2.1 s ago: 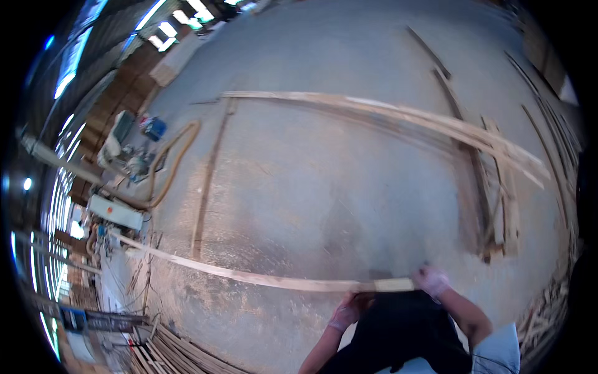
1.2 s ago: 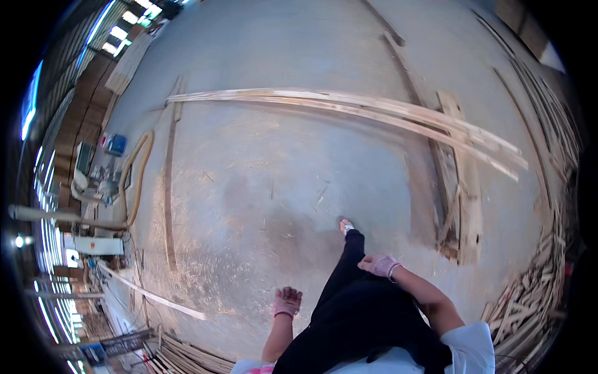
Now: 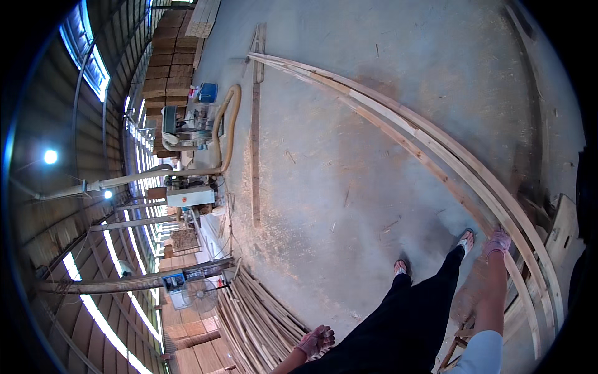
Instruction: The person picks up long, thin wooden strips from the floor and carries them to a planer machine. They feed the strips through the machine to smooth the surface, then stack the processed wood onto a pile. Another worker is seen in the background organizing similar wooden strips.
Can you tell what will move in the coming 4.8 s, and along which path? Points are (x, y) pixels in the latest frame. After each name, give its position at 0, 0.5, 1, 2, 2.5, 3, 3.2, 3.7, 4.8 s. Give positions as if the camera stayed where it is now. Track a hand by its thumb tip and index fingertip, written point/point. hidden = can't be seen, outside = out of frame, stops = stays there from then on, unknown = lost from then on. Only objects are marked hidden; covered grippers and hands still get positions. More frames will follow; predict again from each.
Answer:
long knotty wooden strip: (392, 134) (356, 156) (278, 244) outside (246, 361) (232, 350) (226, 364) (210, 369) (236, 315)
left hand: (324, 327)/(327, 330) (342, 292)/(342, 297) (363, 257)/(376, 257) (345, 353)/(352, 349) (319, 363)/(326, 361) (281, 325)/(287, 325) (299, 364)/(308, 365) (263, 338)/(268, 340) (294, 335)/(303, 335)
right hand: (490, 239)/(498, 223) (465, 291)/(472, 287) outside outside outside outside outside outside (293, 340)/(299, 332)

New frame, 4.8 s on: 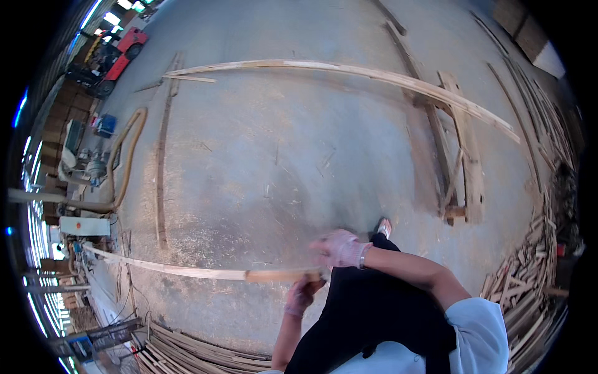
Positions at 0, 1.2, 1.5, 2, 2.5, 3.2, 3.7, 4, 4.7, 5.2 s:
long knotty wooden strip: (192, 272) (141, 137) hidden hidden hidden hidden hidden hidden hidden hidden
long pinkish wooden strip: hidden (368, 61) (368, 61) (348, 51) (338, 45) (306, 65) (299, 98) (298, 179) (245, 266) (201, 270)
left hand: (303, 276)/(314, 272) (304, 128)/(312, 131) (313, 133)/(320, 137) (346, 110)/(352, 119) (345, 111)/(350, 120) (327, 88)/(332, 89) (408, 145)/(410, 142) (414, 188)/(414, 181) (318, 247)/(318, 239) (159, 274)/(165, 267)
right hand: (317, 261)/(315, 247) (419, 119)/(422, 125) (412, 98)/(415, 94) (413, 94)/(414, 88) (419, 83)/(422, 92) (486, 176)/(488, 178) (513, 196)/(517, 195) (522, 198)/(525, 196) (491, 203)/(496, 198) (430, 249)/(439, 230)

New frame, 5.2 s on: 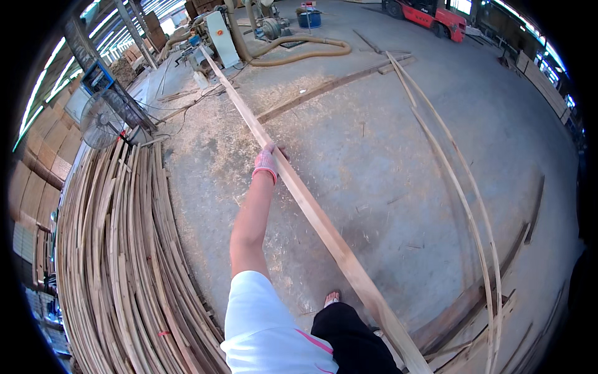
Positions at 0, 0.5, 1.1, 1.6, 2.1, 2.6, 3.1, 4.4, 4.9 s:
long pinkish wooden strip: (297, 189) (299, 186) (251, 160) (244, 89) (244, 89) (244, 89) hidden hidden hidden
long thin flexible wooden strip: (451, 140) (451, 140) (451, 140) (451, 140) (451, 140) (486, 200) (479, 196) (457, 203) (415, 250)
left hand: (272, 144)/(283, 149) (368, 296)/(375, 297) (305, 236)/(310, 240) (399, 240)/(394, 232) (438, 271)/(436, 273) (441, 292)/(435, 294) (467, 284)/(460, 287) (476, 279)/(474, 280) (442, 309)/(441, 312)
right hand: (431, 367)/(444, 362) (373, 322)/(391, 310) (410, 373)/(413, 370) (435, 342)/(431, 341) (470, 321)/(467, 323) (481, 302)/(485, 301) (481, 306)/(481, 307) (464, 373)/(463, 373) outside

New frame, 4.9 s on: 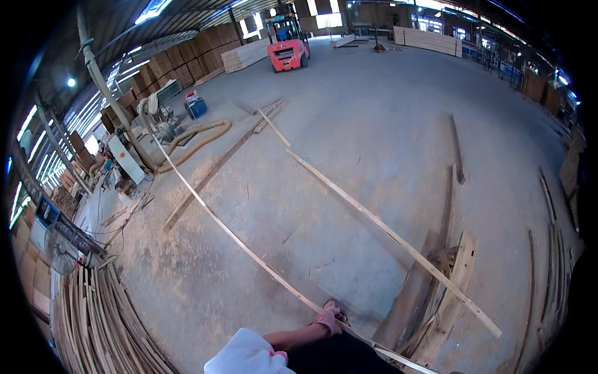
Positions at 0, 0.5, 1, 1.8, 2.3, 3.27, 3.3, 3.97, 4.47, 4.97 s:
long thin flexible wooden strip: (271, 271) (264, 291) (266, 302) (270, 313) (268, 313) (260, 312) (255, 311) (202, 299) (173, 291) (158, 293)
left hand: (338, 309)/(339, 311) (331, 314)/(333, 319) (329, 309)/(332, 312) (335, 325)/(339, 319) (384, 348)/(386, 343) (351, 331)/(355, 323) (332, 325)/(335, 321) (261, 320)/(264, 322) (224, 309)/(227, 310) (231, 338)/(242, 340)
right hand: outside/(447, 373) (456, 370)/(457, 368) (477, 347)/(479, 344) (354, 340)/(359, 337) (387, 348)/(391, 343) (371, 342)/(373, 333) (369, 344)/(372, 334) outside outside outside

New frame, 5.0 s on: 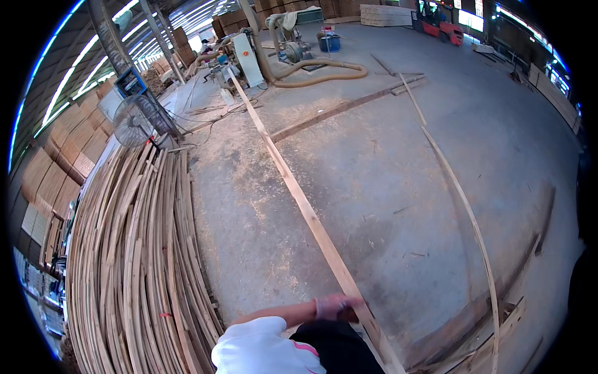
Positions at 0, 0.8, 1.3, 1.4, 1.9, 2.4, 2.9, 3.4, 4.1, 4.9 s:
long thin flexible wooden strip: (313, 223) (300, 167) (302, 178) (298, 163) (257, 95) (257, 95) (257, 95) hidden hidden hidden
long split wooden strip: (475, 224) (475, 224) (475, 224) (475, 224) (475, 224) (475, 224) (485, 202) (475, 226) (475, 188) (524, 98)
left hand: (361, 301)/(368, 306) (284, 142)/(293, 146) (334, 277)/(343, 277) (335, 256)/(341, 263) (325, 273)/(328, 281) (403, 210)/(405, 215) (426, 227)/(428, 233) (450, 210)/(446, 218) (432, 197)/(429, 204) (510, 112)/(507, 104)
right hand: outside (408, 298)/(409, 312) (330, 239)/(342, 230) (350, 250)/(363, 237) (405, 294)/(404, 297) (461, 288)/(461, 295) (480, 269)/(488, 270) (470, 298)/(473, 298) (474, 264)/(476, 267) (550, 105)/(547, 93)

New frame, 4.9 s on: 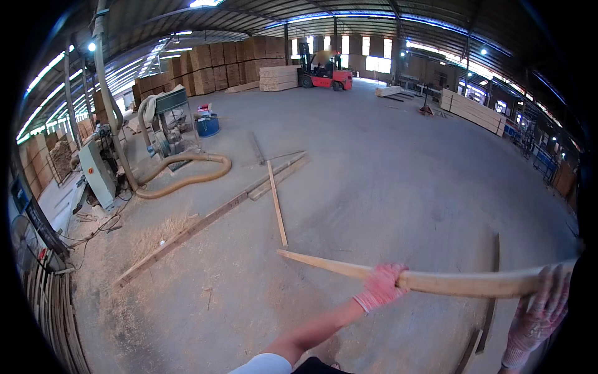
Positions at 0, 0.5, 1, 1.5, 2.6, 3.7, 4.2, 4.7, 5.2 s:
long split wooden strip: (458, 284) (399, 144) (321, 132) (330, 129) (334, 108) (337, 114) (323, 122) (285, 127) (298, 181)
left hand: (407, 291)/(403, 267) (403, 141)/(396, 132) (310, 113)/(294, 83) (297, 81)/(282, 58) (272, 112)/(275, 92) (282, 196)/(291, 192) (300, 219)/(300, 222) (269, 236)/(268, 244) (281, 221)/(275, 227)
right hand: (540, 294)/(549, 271) (320, 236)/(331, 212) (310, 191)/(316, 180) (318, 170)/(324, 161) (330, 172)/(341, 166) (335, 163)/(344, 158) (345, 172)/(351, 167) (327, 208)/(332, 204) (314, 223)/(322, 222)

